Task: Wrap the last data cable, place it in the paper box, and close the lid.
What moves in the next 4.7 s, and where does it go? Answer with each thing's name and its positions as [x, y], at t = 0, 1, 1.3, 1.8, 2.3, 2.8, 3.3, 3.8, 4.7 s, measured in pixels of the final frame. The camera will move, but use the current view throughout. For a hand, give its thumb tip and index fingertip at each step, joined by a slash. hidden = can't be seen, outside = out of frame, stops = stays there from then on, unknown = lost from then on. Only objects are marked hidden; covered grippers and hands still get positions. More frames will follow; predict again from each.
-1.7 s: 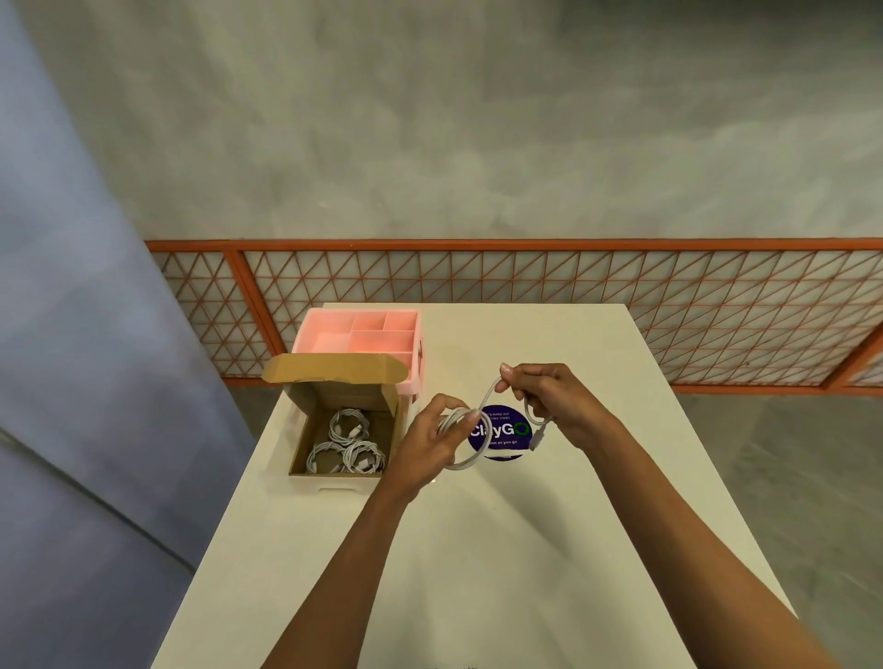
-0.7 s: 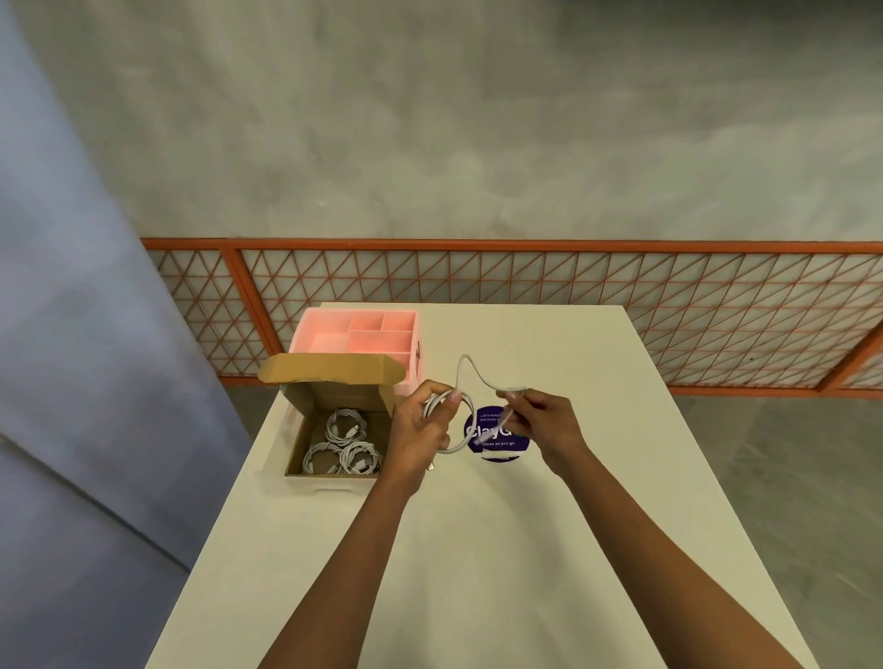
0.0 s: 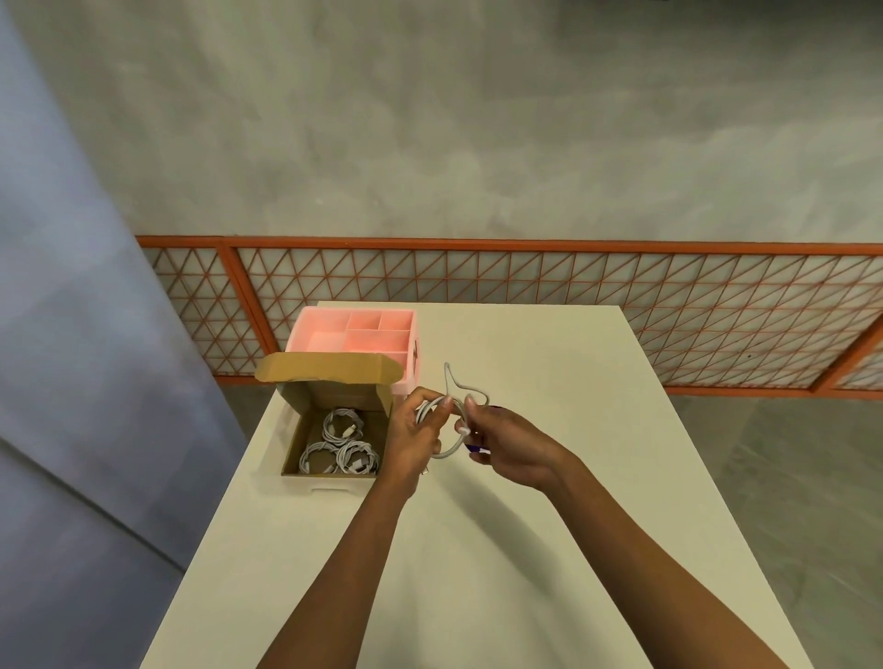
white data cable: [444, 421] [436, 412] [440, 405] [434, 415] [432, 418] [445, 409] [471, 410] [463, 413] [440, 415]
left hand: [451, 398]/[450, 409] [443, 390]/[443, 400] [446, 380]/[445, 391] [436, 392]/[431, 406] [438, 393]/[433, 407] [426, 376]/[444, 400] [454, 398]/[462, 409] [460, 384]/[466, 399] [449, 392]/[447, 391]
right hand: [460, 404]/[448, 417] [478, 412]/[465, 418] [485, 382]/[476, 403] [477, 368]/[484, 407] [447, 416]/[444, 425] [495, 368]/[487, 383] [513, 356]/[501, 370] [510, 362]/[498, 372] [544, 345]/[505, 369]

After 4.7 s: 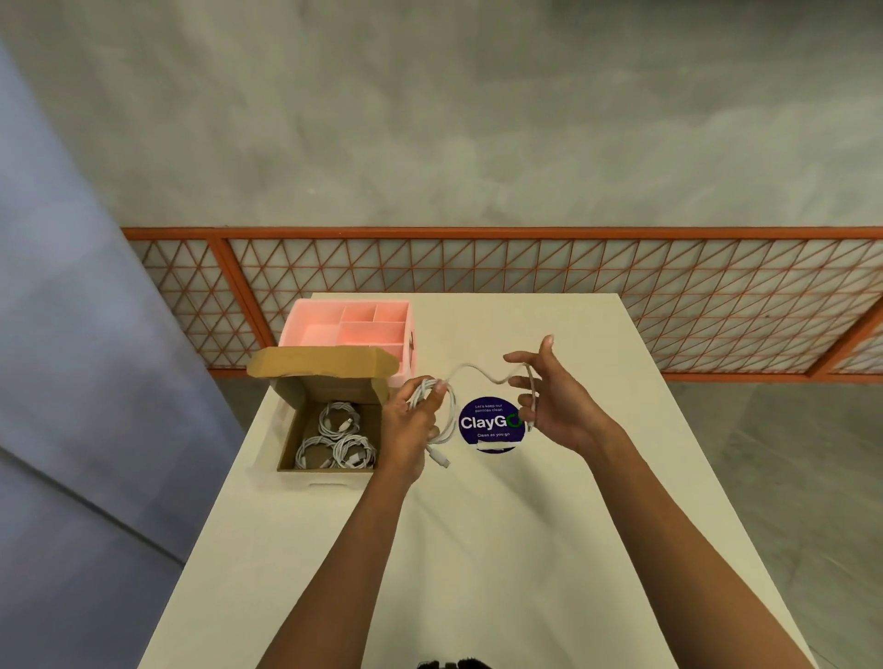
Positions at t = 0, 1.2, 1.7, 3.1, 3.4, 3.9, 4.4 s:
white data cable: [436, 410] [444, 407] [440, 398] [422, 419] [437, 424] [441, 435] [456, 424]
left hand: [446, 386]/[443, 385] [456, 387]/[454, 385] [449, 374]/[444, 372] [405, 379]/[414, 396] [425, 394]/[426, 402] [455, 416]/[457, 413] [467, 393]/[470, 400]
right hand: [542, 336]/[503, 362] [459, 384]/[444, 394] [453, 417]/[458, 399] [525, 383]/[520, 378] [530, 344]/[535, 369] [536, 347]/[529, 368] [517, 398]/[508, 402]

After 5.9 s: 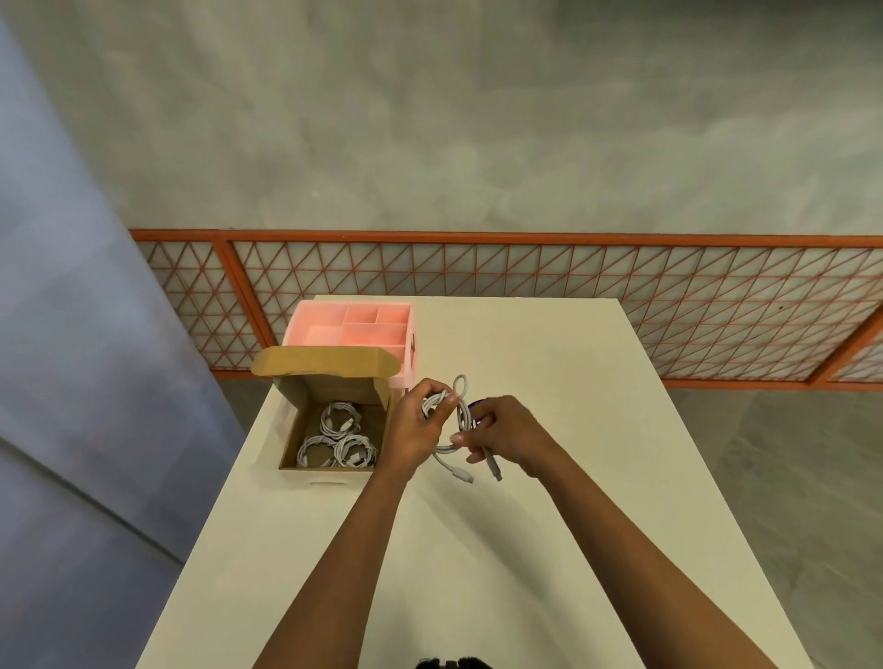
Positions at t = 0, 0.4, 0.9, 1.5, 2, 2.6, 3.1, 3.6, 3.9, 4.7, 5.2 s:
white data cable: [447, 419] [429, 427] [426, 425] [433, 423] [444, 420] [451, 420] [452, 416] [448, 424] [436, 430] [438, 431] [437, 410]
left hand: [455, 394]/[454, 399] [432, 399]/[430, 402] [427, 399]/[428, 403] [456, 408]/[453, 401] [460, 403]/[454, 396] [468, 399]/[457, 395] [462, 390]/[469, 378] [457, 399]/[461, 393] [442, 404]/[449, 403] [448, 408]/[456, 413] [443, 387]/[431, 376]
right hand: [451, 442]/[463, 428] [458, 426]/[454, 433] [492, 391]/[483, 401] [515, 390]/[505, 399] [517, 383]/[508, 384] [487, 410]/[479, 412] [471, 406]/[457, 421] [461, 436]/[468, 430] [480, 423]/[473, 434] [510, 432]/[501, 440] [502, 425]/[503, 445]

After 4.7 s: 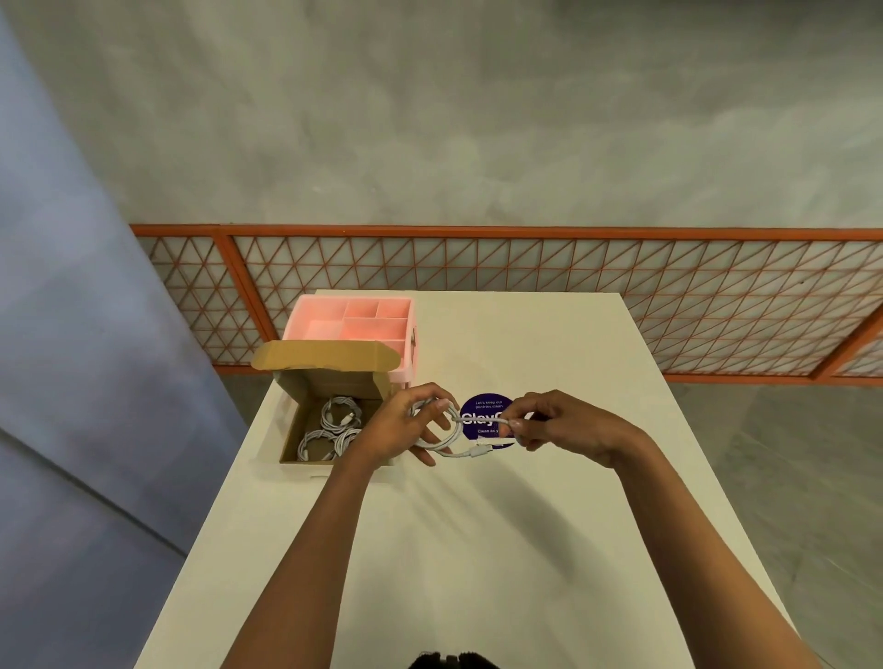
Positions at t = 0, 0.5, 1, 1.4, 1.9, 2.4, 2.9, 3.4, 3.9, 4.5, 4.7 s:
white data cable: [437, 425] [436, 404] [452, 393] [451, 366] [452, 348] [476, 359] [485, 367] [486, 371] [486, 379] [477, 376] [470, 372]
left hand: [447, 402]/[455, 407] [442, 380]/[431, 370] [454, 407]/[458, 391] [453, 382]/[447, 366] [454, 364]/[446, 350] [480, 373]/[473, 362] [486, 381]/[478, 369] [479, 385]/[468, 371] [474, 383]/[476, 373] [455, 366]/[459, 368] [447, 370]/[456, 371]
right hand: [509, 425]/[500, 434] [501, 418]/[502, 438] [515, 402]/[515, 426] [516, 391]/[515, 413] [507, 393]/[500, 410] [494, 397]/[486, 401] [505, 402]/[487, 382] [490, 384]/[486, 388] [486, 393]/[481, 394] [482, 395]/[489, 387] [495, 387]/[491, 388]

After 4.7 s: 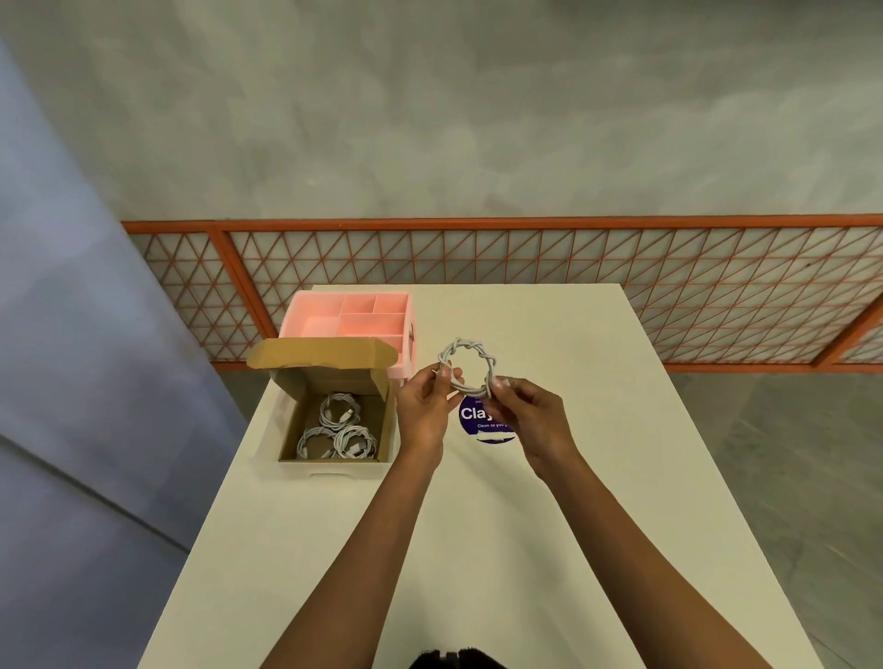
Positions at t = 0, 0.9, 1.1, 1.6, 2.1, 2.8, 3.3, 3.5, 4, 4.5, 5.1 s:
white data cable: [468, 368] [386, 432] [350, 428] [342, 410] [340, 416] [340, 416] hidden hidden hidden hidden hidden
brown cardboard box: [333, 404] [333, 404] [333, 404] [333, 404] [333, 404] [327, 413] [329, 422] [331, 422] stops
left hand: [445, 367]/[454, 367] [371, 437]/[367, 423] [333, 432]/[329, 422] [335, 417]/[329, 417] [293, 390]/[267, 386] [269, 409]/[275, 384] [288, 451]/[295, 434] [288, 452]/[288, 434] [294, 451]/[287, 425] [298, 445]/[290, 459] [300, 453]/[279, 455]
right hand: [493, 383]/[489, 384] [408, 434]/[418, 430] [385, 432]/[388, 421] [369, 416]/[367, 408] [371, 391]/[406, 373] [380, 405]/[371, 369] [352, 450]/[364, 402] [357, 455]/[366, 409] [366, 447]/[379, 413] [357, 445]/[381, 425] [358, 449]/[383, 426]

